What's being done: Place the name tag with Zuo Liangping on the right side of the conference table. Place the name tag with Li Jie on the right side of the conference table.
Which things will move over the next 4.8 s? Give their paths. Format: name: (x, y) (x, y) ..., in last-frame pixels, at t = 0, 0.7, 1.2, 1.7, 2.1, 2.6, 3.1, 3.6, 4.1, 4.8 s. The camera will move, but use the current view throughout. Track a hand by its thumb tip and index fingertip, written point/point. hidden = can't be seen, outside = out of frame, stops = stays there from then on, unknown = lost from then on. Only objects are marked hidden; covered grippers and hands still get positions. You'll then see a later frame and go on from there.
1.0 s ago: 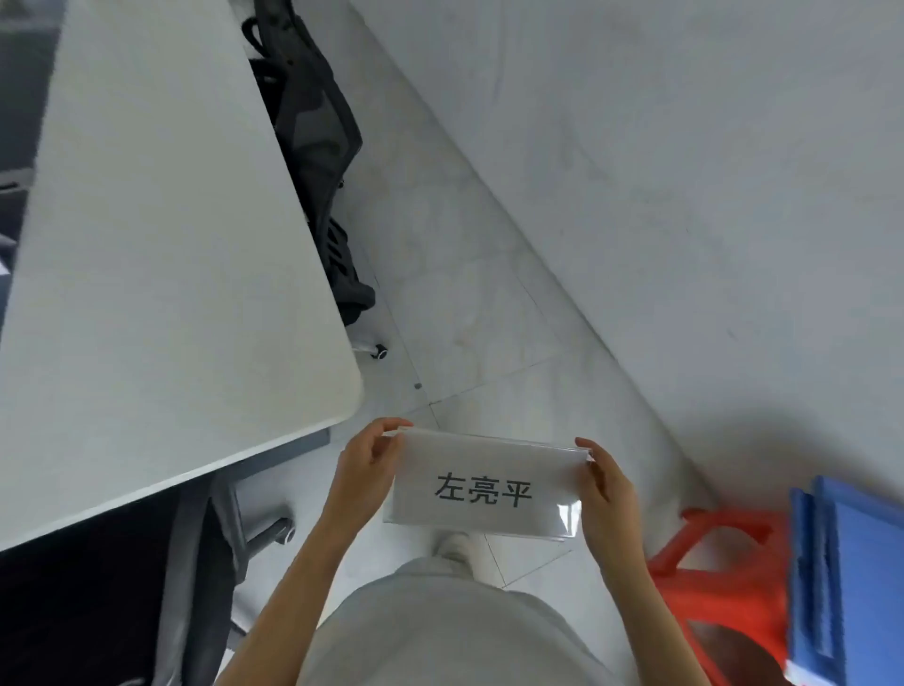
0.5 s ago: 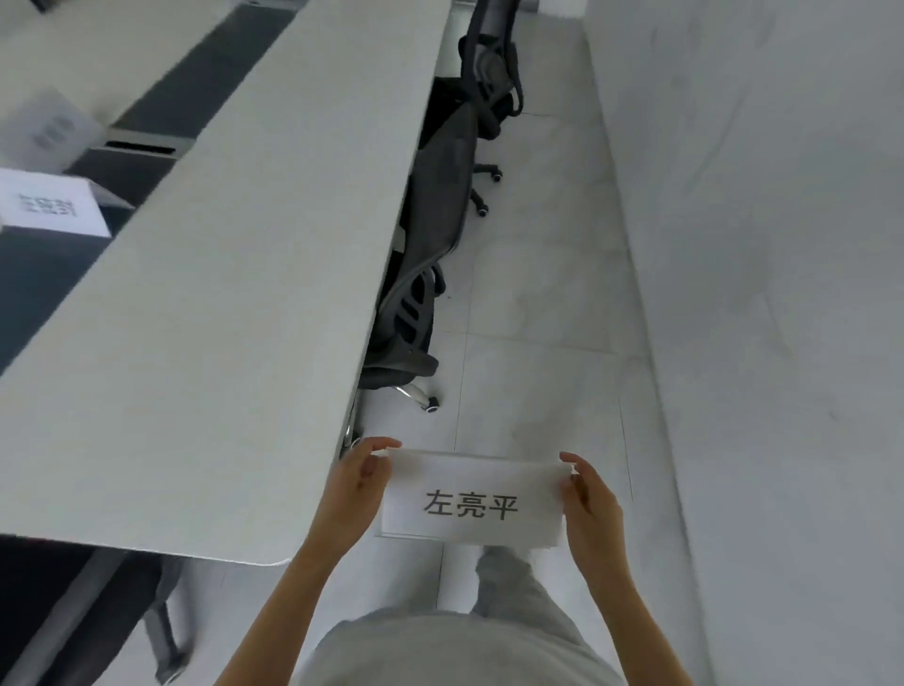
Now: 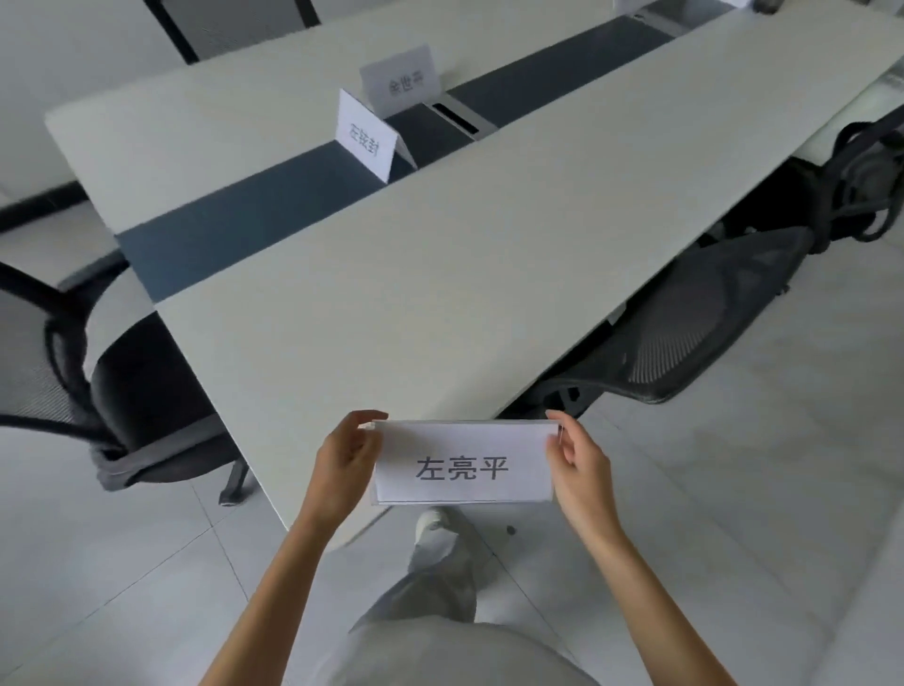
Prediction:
white name tag reading 左亮平 (Zuo Liangping): (463, 464) (375, 360) (382, 301) (494, 256) (499, 258) (488, 235) (469, 176) (470, 159) (474, 148) (474, 148)
left hand: (376, 431)/(393, 420) (301, 357)/(306, 346) (302, 281)/(308, 267) (446, 232)/(447, 230) (453, 254)/(436, 245) (472, 242)/(453, 227) (461, 184)/(442, 166) (459, 167)/(439, 154) (392, 203)/(402, 200) (291, 367)/(298, 360)
right hand: (549, 434)/(540, 415) (422, 316)/(417, 298) (438, 248)/(428, 231) (536, 212)/(528, 203) (556, 229)/(558, 222) (545, 234)/(539, 218) (516, 168)/(508, 152) (512, 156)/(509, 137) (477, 229)/(467, 219) (420, 329)/(412, 306)

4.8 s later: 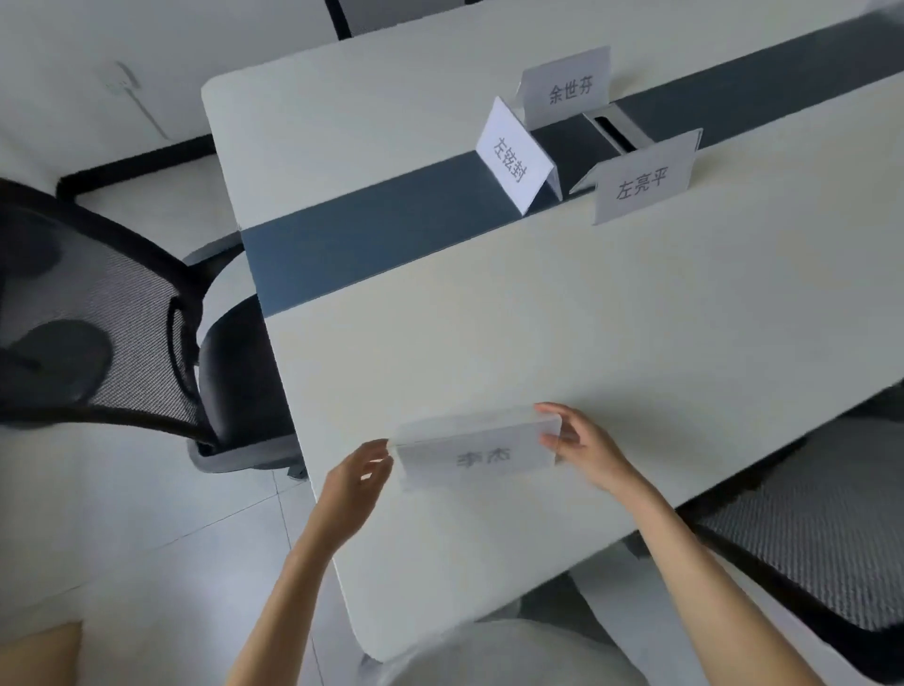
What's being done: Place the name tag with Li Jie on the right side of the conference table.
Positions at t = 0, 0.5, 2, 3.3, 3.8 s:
white name tag reading 李杰 (Li Jie): (477, 451) (524, 585) outside outside outside
left hand: (388, 457)/(395, 443) (456, 503)/(463, 508) outside outside outside
right hand: (538, 435)/(535, 406) (616, 619)/(613, 597) outside outside outside

